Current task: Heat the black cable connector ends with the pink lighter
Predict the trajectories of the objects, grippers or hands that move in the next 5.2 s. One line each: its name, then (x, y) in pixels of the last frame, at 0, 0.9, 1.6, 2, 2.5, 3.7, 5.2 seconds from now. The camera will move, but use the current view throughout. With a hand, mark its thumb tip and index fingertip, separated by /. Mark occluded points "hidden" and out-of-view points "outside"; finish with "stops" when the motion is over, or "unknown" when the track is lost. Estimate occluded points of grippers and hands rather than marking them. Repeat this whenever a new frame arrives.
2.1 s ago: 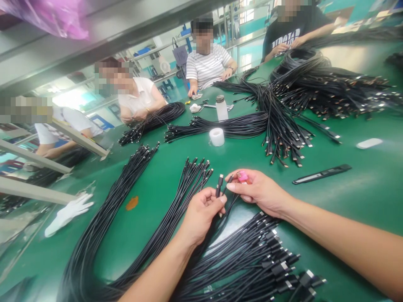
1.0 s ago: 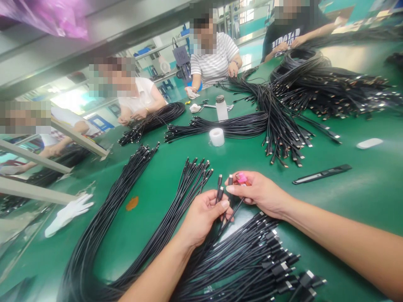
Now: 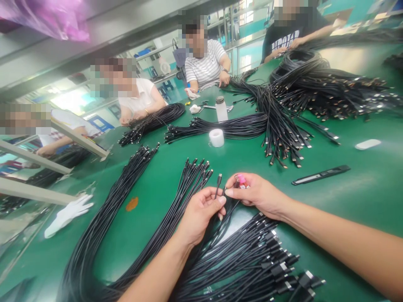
pink lighter: (241, 180) (244, 174) (235, 204) (237, 223) (235, 220) (242, 198) (241, 187)
bunch of black cables: (176, 218) (176, 218) (171, 222) (184, 220) (192, 218) (228, 239) (210, 218)
left hand: (227, 197)/(225, 196) (227, 199)/(232, 200) (202, 200)/(198, 184) (206, 202)/(206, 198) (204, 213)/(202, 203) (250, 225)/(246, 219) (227, 202)/(224, 201)
right hand: (227, 193)/(229, 190) (229, 180)/(231, 178) (227, 214)/(232, 220) (231, 239)/(246, 245) (227, 236)/(240, 243) (227, 196)/(213, 188) (225, 197)/(230, 195)

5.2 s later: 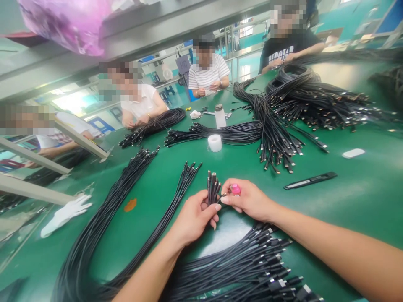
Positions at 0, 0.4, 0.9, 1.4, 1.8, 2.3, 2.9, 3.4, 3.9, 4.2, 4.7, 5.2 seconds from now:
pink lighter: (236, 190) (239, 181) (241, 181) (240, 183) (236, 188) (241, 183) (235, 193) (236, 193) (234, 199) (235, 195) stops
left hand: (222, 203)/(219, 202) (223, 202)/(218, 205) (222, 200)/(215, 201) (222, 200)/(217, 203) (225, 204)/(220, 207) (217, 199)/(216, 197) (226, 207)/(218, 204) (222, 204)/(215, 203) (222, 203)/(216, 203) (217, 196)/(216, 199) (227, 210)/(222, 204) (229, 213)/(222, 206)
right hand: (220, 198)/(225, 197) (224, 181)/(223, 184) (226, 184)/(225, 185) (224, 188)/(221, 185) (220, 199)/(220, 194) (224, 183)/(234, 195) (221, 193)/(225, 201) (224, 195)/(217, 190) (221, 203)/(217, 203) (221, 195)/(225, 204) (219, 202)/(221, 199) (218, 204)/(220, 203)

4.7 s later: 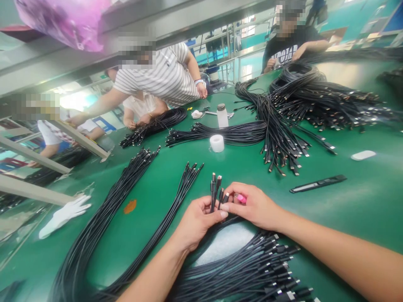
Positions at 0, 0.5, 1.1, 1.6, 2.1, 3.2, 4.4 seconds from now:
pink lighter: (241, 199) (242, 199) (245, 188) (243, 191) (244, 191) (244, 193) (243, 196)
left hand: (232, 214)/(227, 208) (234, 218)/(226, 210) (230, 214)/(221, 212) (226, 207)/(221, 208) stops
right hand: (223, 206)/(225, 203) (223, 208)/(224, 207) (228, 187)/(228, 194) (229, 192)/(227, 196) (229, 191)/(226, 194) (231, 192)/(227, 195) (227, 197)/(231, 203)

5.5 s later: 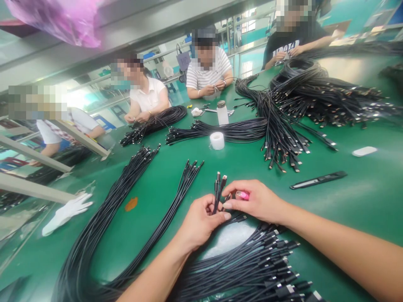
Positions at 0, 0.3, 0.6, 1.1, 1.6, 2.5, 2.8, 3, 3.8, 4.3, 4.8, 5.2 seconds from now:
pink lighter: (243, 195) (245, 191) (245, 184) (246, 185) (246, 185) (245, 184) (246, 183) (245, 184) (244, 184) (247, 180) (243, 179) (242, 178)
bunch of black cables: (171, 214) (171, 214) (171, 214) (171, 214) (171, 214) (171, 214) (171, 214) (171, 214) (171, 214) (171, 214) (173, 209) (178, 204)
left hand: (232, 216)/(224, 211) (226, 201)/(226, 200) (226, 201)/(225, 197) (229, 204)/(226, 202) (234, 209)/(230, 206) (228, 204)/(226, 201) (232, 209)/(229, 207) (229, 204)/(228, 201) (224, 198)/(223, 208) (224, 201)/(227, 202) (189, 189)/(181, 176) (184, 196)/(185, 192)
right hand: (225, 205)/(223, 200) (226, 191)/(236, 201) (227, 189)/(227, 183) (227, 191)/(231, 190) (227, 192)/(231, 194) (227, 191)/(231, 192) (227, 188)/(230, 191) (228, 187)/(225, 189) (228, 188)/(225, 189) (231, 179)/(228, 184) stops

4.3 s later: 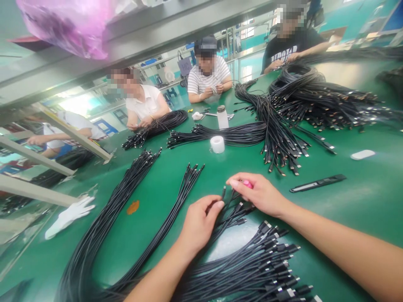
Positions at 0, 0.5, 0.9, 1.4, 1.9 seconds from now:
bunch of black cables: (173, 217) (175, 212) (180, 207) (206, 229) (214, 217)
left hand: (225, 204)/(228, 205) (190, 192)/(183, 179) (186, 199)/(186, 195) (231, 213)/(222, 205) (228, 200)/(223, 197)
right hand: (232, 182)/(229, 187) (234, 183)/(232, 186) (234, 181)/(231, 186) (236, 173)/(224, 168) (229, 185)/(227, 188)

